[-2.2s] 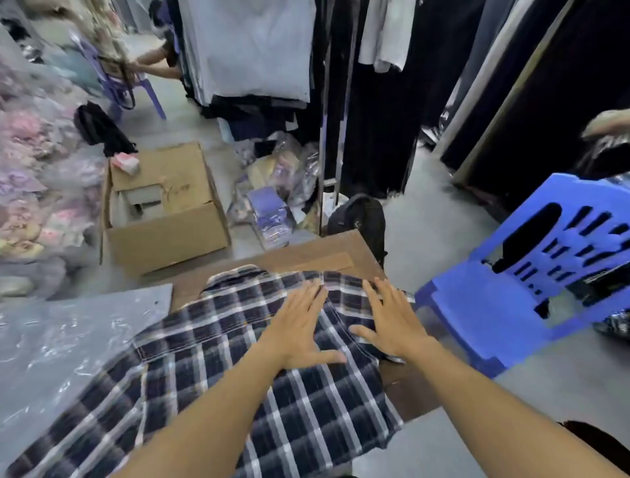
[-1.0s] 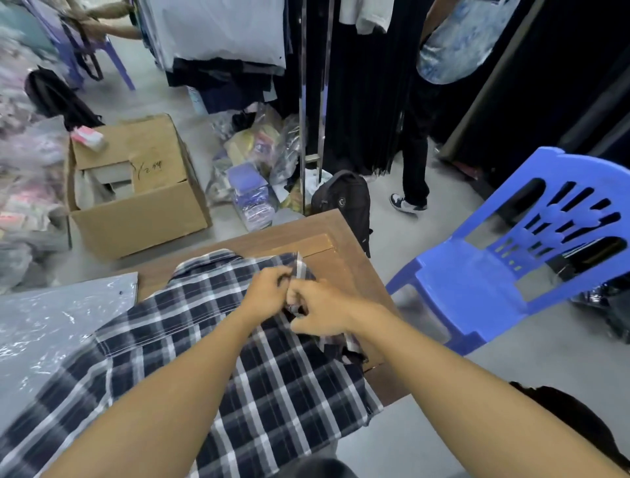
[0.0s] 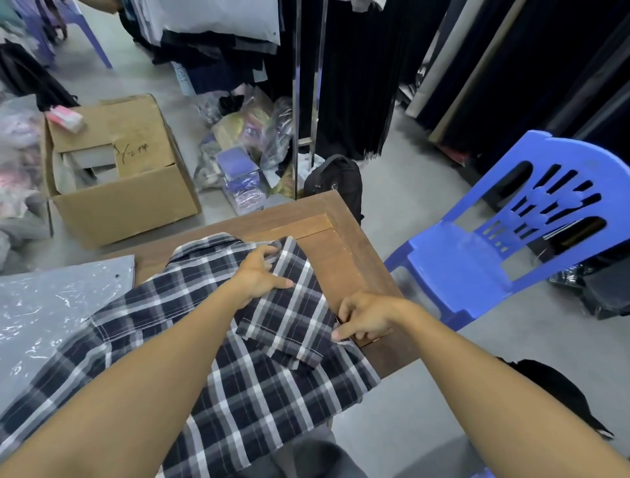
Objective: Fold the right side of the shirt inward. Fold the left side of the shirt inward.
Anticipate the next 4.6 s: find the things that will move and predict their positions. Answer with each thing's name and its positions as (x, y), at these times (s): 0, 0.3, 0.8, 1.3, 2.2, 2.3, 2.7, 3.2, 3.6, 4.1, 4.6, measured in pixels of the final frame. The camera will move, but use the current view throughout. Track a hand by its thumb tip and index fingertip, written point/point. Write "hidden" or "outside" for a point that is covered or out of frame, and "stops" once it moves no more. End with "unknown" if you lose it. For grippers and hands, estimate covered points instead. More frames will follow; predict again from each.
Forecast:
dark plaid short-sleeved shirt: (241, 355) (242, 360) (243, 358) (240, 364) (248, 354) (242, 356) (208, 377) (198, 384) (181, 377) (211, 365) (201, 377)
left hand: (295, 287)/(278, 252) (281, 284)/(270, 261) (288, 343)/(276, 302) (255, 330)/(258, 328) (300, 336)/(305, 259) (307, 311)/(299, 259) (112, 321)/(106, 312) (18, 419)/outside outside (180, 326)/(178, 332) (104, 441)/(96, 418)
right hand: (331, 337)/(343, 327) (345, 335)/(344, 323) (354, 320)/(354, 313) (353, 320)/(353, 318) (325, 369)/(333, 322) (313, 354)/(337, 324) (167, 295)/(177, 289) (117, 310)/(116, 308) (113, 281)/(113, 284) (125, 265)/(134, 269) (102, 286)/(108, 291)

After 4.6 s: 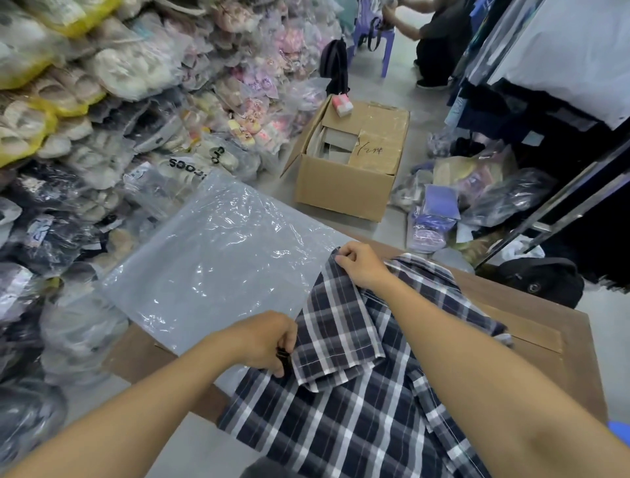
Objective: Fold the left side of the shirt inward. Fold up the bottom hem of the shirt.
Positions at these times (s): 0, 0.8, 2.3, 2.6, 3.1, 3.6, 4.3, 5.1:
dark plaid short-sleeved shirt: (366, 389) (369, 385) (377, 395) (379, 387) (424, 360) (477, 265) (441, 327) (433, 325)
left hand: (283, 372)/(289, 352) (285, 364)/(284, 340) (361, 303)/(352, 275) (344, 272)/(334, 245) (386, 203)/(390, 202) (460, 69)/(464, 64) (355, 300)/(366, 284) (353, 317)/(344, 307)
right hand: (338, 257)/(341, 263) (383, 332)/(380, 319) (428, 316)/(431, 318) (505, 354)/(515, 345) (582, 296)/(580, 296) outside (562, 386)/(549, 371) (524, 372)/(546, 383)

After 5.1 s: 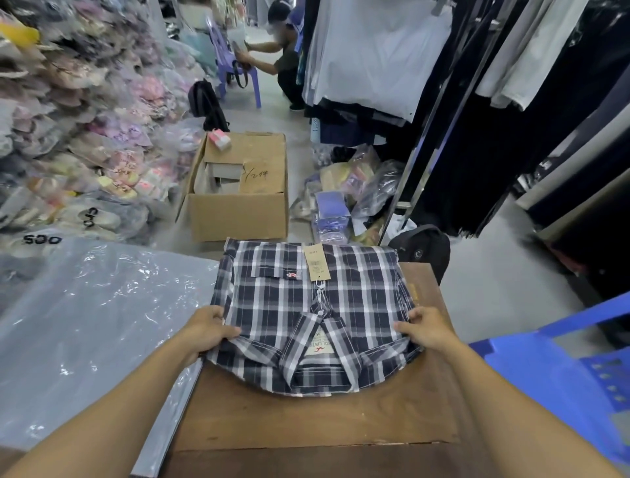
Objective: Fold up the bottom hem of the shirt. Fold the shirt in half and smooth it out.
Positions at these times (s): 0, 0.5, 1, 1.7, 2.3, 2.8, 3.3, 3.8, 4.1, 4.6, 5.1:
dark plaid short-sleeved shirt: (313, 315) (312, 357) (311, 347) (315, 334) (310, 338) (315, 356) (308, 359) (262, 348) (256, 350) (266, 344) (265, 356)
left hand: (240, 335)/(230, 329) (234, 346)/(202, 355) (234, 254)/(227, 263) (284, 273)/(268, 249) (307, 327)/(292, 281) (317, 371)/(325, 297) (332, 380)/(336, 299) (218, 277)/(226, 291) (232, 288)/(232, 307) (267, 286)/(265, 262) (274, 297)/(266, 267)
right hand: (392, 326)/(407, 328) (402, 354)/(423, 371) (397, 284)/(404, 293) (366, 274)/(377, 259) (326, 313)/(338, 283) (391, 324)/(413, 320) (339, 303)/(355, 283) (227, 309)/(243, 293) (214, 323)/(233, 306) (284, 282)/(295, 258) (281, 294)/(293, 269)

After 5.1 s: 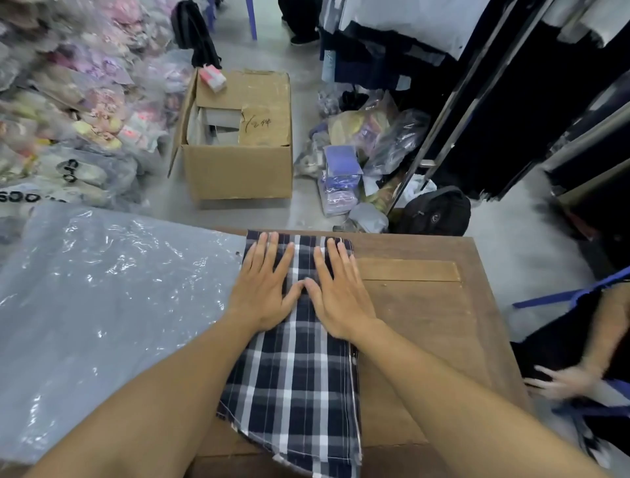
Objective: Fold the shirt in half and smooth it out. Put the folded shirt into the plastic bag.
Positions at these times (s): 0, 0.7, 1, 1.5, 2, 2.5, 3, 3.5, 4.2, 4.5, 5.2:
dark plaid short-sleeved shirt: (295, 350) (295, 344) (294, 344) (345, 337) (410, 340) (422, 345) (423, 337) (423, 337) (423, 337) (423, 337) (371, 329)
translucent grey plastic bag: (108, 315) (108, 315) (108, 315) (108, 315) (108, 315) (105, 341) (107, 342) (121, 328) (124, 307) (117, 301) (132, 312)
left hand: (300, 279)/(289, 242) (296, 249)/(284, 236) (291, 241)/(283, 234) (285, 255)/(278, 264) (334, 342)/(320, 345) (235, 321)/(207, 313) (207, 319)/(200, 330) (102, 255)/(107, 253) (147, 253)/(152, 242) (183, 258)/(188, 254) (232, 279)/(233, 275)
right hand: (309, 276)/(321, 246) (297, 368)/(312, 318) (340, 357)/(353, 332) (388, 333)/(391, 319) (429, 285)/(416, 274) (337, 290)/(332, 286) (226, 316)/(223, 320) (244, 302)/(239, 303) (244, 312)/(253, 304) (282, 313)/(287, 314) (276, 303)/(266, 287)

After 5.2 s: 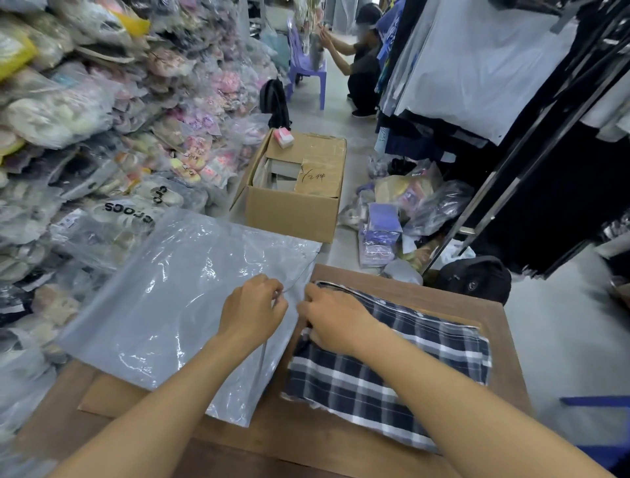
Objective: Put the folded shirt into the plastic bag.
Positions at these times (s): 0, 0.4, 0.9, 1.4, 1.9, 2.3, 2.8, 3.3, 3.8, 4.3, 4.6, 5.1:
dark plaid short-sleeved shirt: (389, 360) (366, 350) (361, 351) (351, 345) (338, 352) (293, 345) (276, 348) (208, 318) (242, 335) (261, 337) (269, 331) (283, 331)
translucent grey plastic bag: (197, 306) (173, 312) (169, 302) (181, 293) (202, 306) (191, 312) (204, 332) (216, 326) (269, 325) (319, 309) (339, 302) (354, 328)
left hand: (280, 292)/(280, 290) (265, 286)/(267, 285) (262, 279)/(264, 283) (282, 290)/(283, 292) (293, 304)/(295, 313) (294, 304)/(296, 317) (302, 313)/(305, 321) (324, 317)/(328, 315) (369, 340)/(368, 342) (382, 260)/(384, 262) (384, 248)/(380, 256) (389, 234)/(388, 245)
right hand: (310, 321)/(304, 306) (283, 321)/(275, 312) (272, 323)/(269, 316) (298, 309)/(287, 302) (360, 313)/(370, 306) (339, 304)/(357, 292) (349, 336)/(362, 319) (309, 327)/(297, 322) (382, 277)/(376, 291) (386, 265)/(381, 282) (381, 287)/(381, 304) (384, 389)/(385, 393)

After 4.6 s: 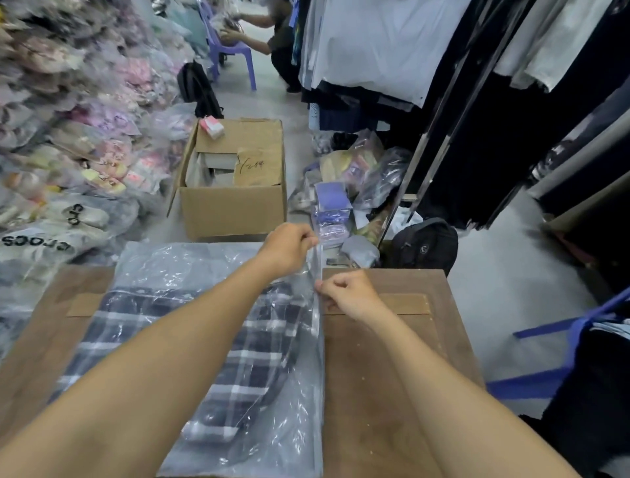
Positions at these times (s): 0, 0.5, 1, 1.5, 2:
dark plaid short-sleeved shirt: (197, 360) (214, 357) (219, 353) (214, 352) (264, 330)
translucent grey plastic bag: (202, 355) (219, 352) (224, 347) (219, 352) (269, 330)
left hand: (313, 239)/(311, 248) (315, 224)/(317, 236) (318, 235)/(319, 241) (200, 332)/(188, 301) (244, 353)/(233, 279)
right hand: (316, 283)/(319, 300) (332, 392)/(337, 393) (323, 421)/(345, 431) (243, 354)/(266, 307) (296, 326)/(311, 282)

